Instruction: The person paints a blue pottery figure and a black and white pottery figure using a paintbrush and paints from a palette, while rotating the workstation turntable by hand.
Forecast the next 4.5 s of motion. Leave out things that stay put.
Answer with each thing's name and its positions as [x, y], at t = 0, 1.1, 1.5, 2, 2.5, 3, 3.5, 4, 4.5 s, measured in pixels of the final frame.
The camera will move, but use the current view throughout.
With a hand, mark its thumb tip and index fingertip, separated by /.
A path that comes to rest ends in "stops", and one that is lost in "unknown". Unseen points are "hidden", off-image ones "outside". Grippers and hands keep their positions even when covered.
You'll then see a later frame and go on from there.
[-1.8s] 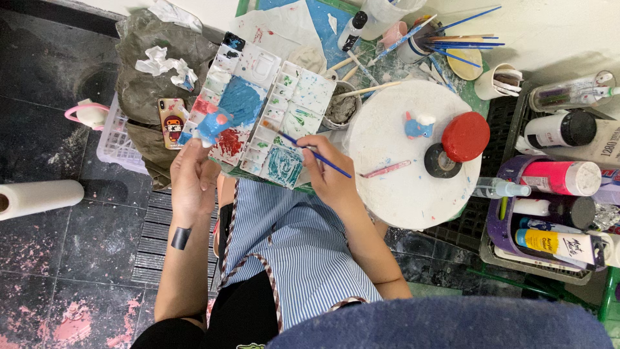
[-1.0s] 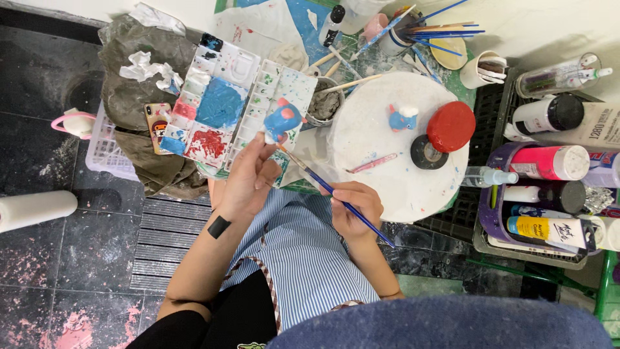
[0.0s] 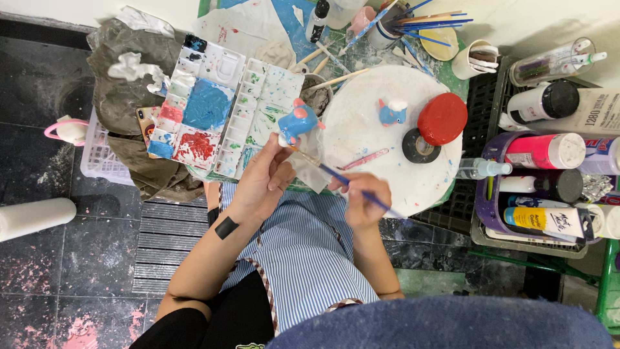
blue pottery figure with white hat and pink limbs: [296, 122] [301, 125] [298, 124] [303, 130] [305, 131] [313, 136] [316, 137] stops
blue-handled flat paintbrush: [347, 182] [365, 178] [349, 202] [346, 198] [352, 207] [360, 205] [377, 210] [371, 213] [372, 214]
left hand: [270, 137]/[295, 142] [276, 141]/[295, 146] [281, 143]/[284, 125] [289, 151]/[282, 130] [295, 156]/[282, 134] [301, 161]/[287, 139] [305, 161]/[293, 146] [304, 158]/[302, 148] [305, 158]/[302, 150]
right hand: [353, 186]/[356, 181] [378, 179]/[378, 176] [348, 200]/[354, 197] [342, 197]/[349, 193] [348, 204]/[355, 200] [356, 204]/[362, 199] [375, 210]/[379, 202] [366, 211]/[372, 206] [367, 215]/[371, 209]

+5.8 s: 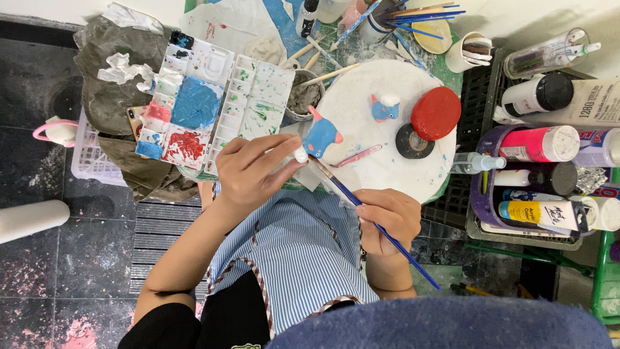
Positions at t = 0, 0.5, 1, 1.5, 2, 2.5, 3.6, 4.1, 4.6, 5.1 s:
blue pottery figure with white hat and pink limbs: [320, 136] [324, 139] [316, 137] [314, 153] [312, 158] [314, 165] [284, 170] [307, 151] [303, 167] [257, 162]
blue-handled flat paintbrush: [374, 222] [395, 219] [408, 181] [389, 205] [375, 232] [394, 212] [320, 150] [350, 143] [347, 154] [361, 161]
left hand: [303, 161]/[296, 140] [307, 162]/[304, 144] [297, 160]/[290, 132] [279, 157]/[302, 165] [282, 160]/[298, 170] [285, 167]/[297, 175] [262, 181]/[264, 177] [301, 184]/[292, 144] [300, 182]/[301, 157] [259, 175]/[255, 150]
right hand: [359, 208]/[361, 207] [379, 211]/[379, 201] [410, 188]/[412, 176] [382, 202]/[385, 192] [348, 215]/[356, 208] [374, 200]/[371, 197] [294, 175]/[318, 165] [315, 164]/[343, 155] [307, 180]/[337, 170] [363, 156]/[341, 139]

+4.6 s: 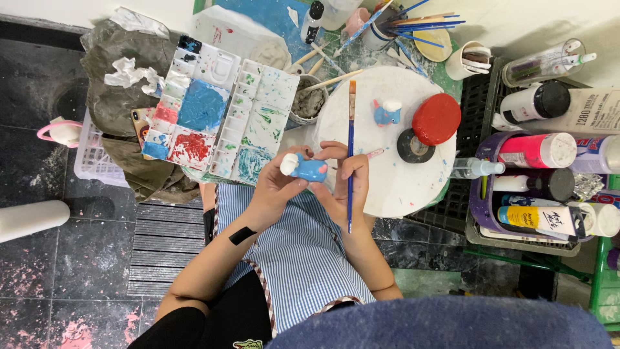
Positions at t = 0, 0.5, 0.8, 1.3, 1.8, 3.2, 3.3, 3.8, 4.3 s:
blue pottery figure with white hat and pink limbs: [307, 169] [262, 163] [248, 165] [252, 170] [178, 151] [236, 152] [236, 152] [240, 155] [242, 146]
blue-handled flat paintbrush: [351, 157] [365, 164] [347, 181] [357, 169] [289, 154] [324, 202] [319, 198] [315, 198] [321, 218]
left hand: [304, 184]/[305, 159] [263, 176]/[260, 152] [250, 176]/[241, 153] [253, 182]/[245, 159] [184, 158]/[171, 145] [237, 161]/[235, 144] [236, 160]/[233, 144] [228, 155]/[242, 157] [229, 150]/[242, 146]
right hand: [311, 182]/[341, 172] [367, 159]/[345, 142] [344, 177]/[348, 173] [365, 165]/[363, 164] [285, 153]/[285, 148] [314, 195]/[313, 188] [319, 200]/[316, 193] [315, 203]/[312, 195] [314, 211]/[310, 204]

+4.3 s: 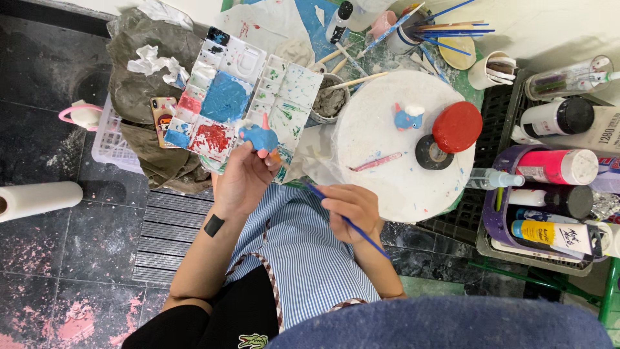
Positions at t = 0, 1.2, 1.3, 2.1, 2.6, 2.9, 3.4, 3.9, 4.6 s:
blue pottery figure with white hat and pink limbs: [261, 138] [275, 146] [275, 149] [275, 150] [276, 151] [277, 151] [258, 153] [280, 170] [289, 163]
blue-handled flat paintbrush: [337, 212] [346, 182] [358, 177] [363, 180] [356, 182] [355, 185] [369, 187] [358, 177] [380, 191]
left hand: [247, 140]/[260, 137] [261, 149]/[278, 149] [261, 150]/[276, 156] [260, 149]/[272, 164] [260, 149]/[272, 164] [260, 148]/[270, 165] [241, 152]/[256, 159] [274, 178]/[284, 161] [289, 175]/[285, 153]
right hand: [330, 205]/[327, 198] [357, 186]/[349, 180] [367, 172]/[357, 170] [375, 179]/[365, 177] [365, 179]/[357, 176] [364, 186]/[358, 181] [376, 192]/[376, 187] [368, 175]/[364, 172] [374, 188]/[379, 183]

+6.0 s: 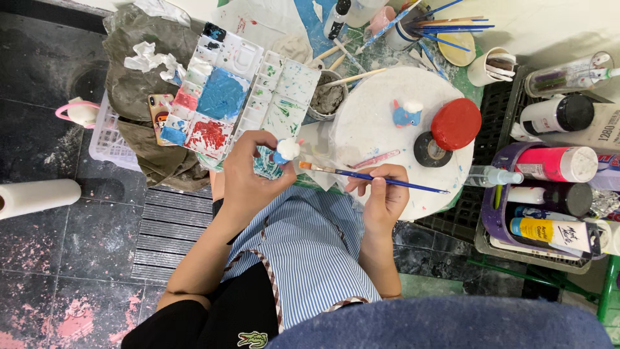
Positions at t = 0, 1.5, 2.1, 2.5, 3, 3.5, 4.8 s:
blue pottery figure with white hat and pink limbs: [286, 151] [289, 146] [292, 143] [296, 143] [298, 143] [299, 143] [304, 147]
blue-handled flat paintbrush: [374, 178] [349, 205] [358, 204] [353, 195] [366, 209] [362, 204] [364, 202]
left hand: [286, 162]/[272, 143] [290, 153]/[272, 133] [284, 152]/[274, 130] [289, 150]/[279, 144] [286, 150]/[280, 149] [288, 152]/[279, 154] [300, 165]/[279, 150]
right hand: [380, 177]/[378, 174] [344, 207]/[355, 200] [357, 206]/[364, 197] [348, 196]/[360, 189] [360, 205]/[367, 200] [357, 202]/[365, 198] [360, 201]/[362, 191]

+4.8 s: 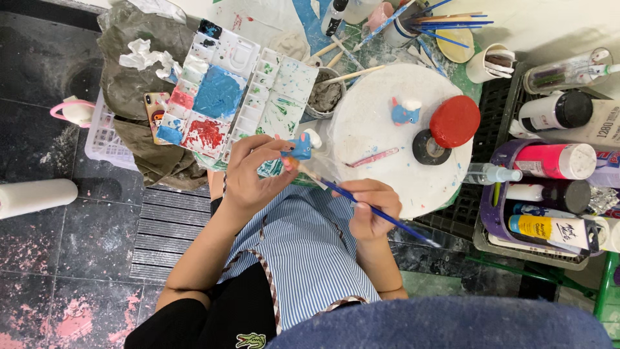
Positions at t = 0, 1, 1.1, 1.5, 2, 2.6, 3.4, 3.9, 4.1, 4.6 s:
blue-handled flat paintbrush: [362, 203] [381, 214] [381, 202] [379, 198] [384, 193] [372, 195] [377, 213] [370, 209] [380, 204] [382, 200]
left hand: [297, 165]/[277, 151] [290, 156]/[275, 147] [293, 157]/[266, 142] [298, 163]/[263, 142] [302, 164]/[288, 141] [286, 150]/[306, 143] [285, 148]/[298, 165] [283, 145]/[306, 154] [282, 147]/[305, 154] [287, 153]/[305, 147]
right hand: [358, 201]/[360, 192] [372, 212]/[372, 199] [378, 202]/[381, 190] [383, 200]/[382, 188] [394, 189]/[383, 183] [377, 199]/[374, 187] [381, 216]/[375, 199] [370, 212]/[365, 196] [387, 210]/[379, 193] [396, 203]/[388, 192]

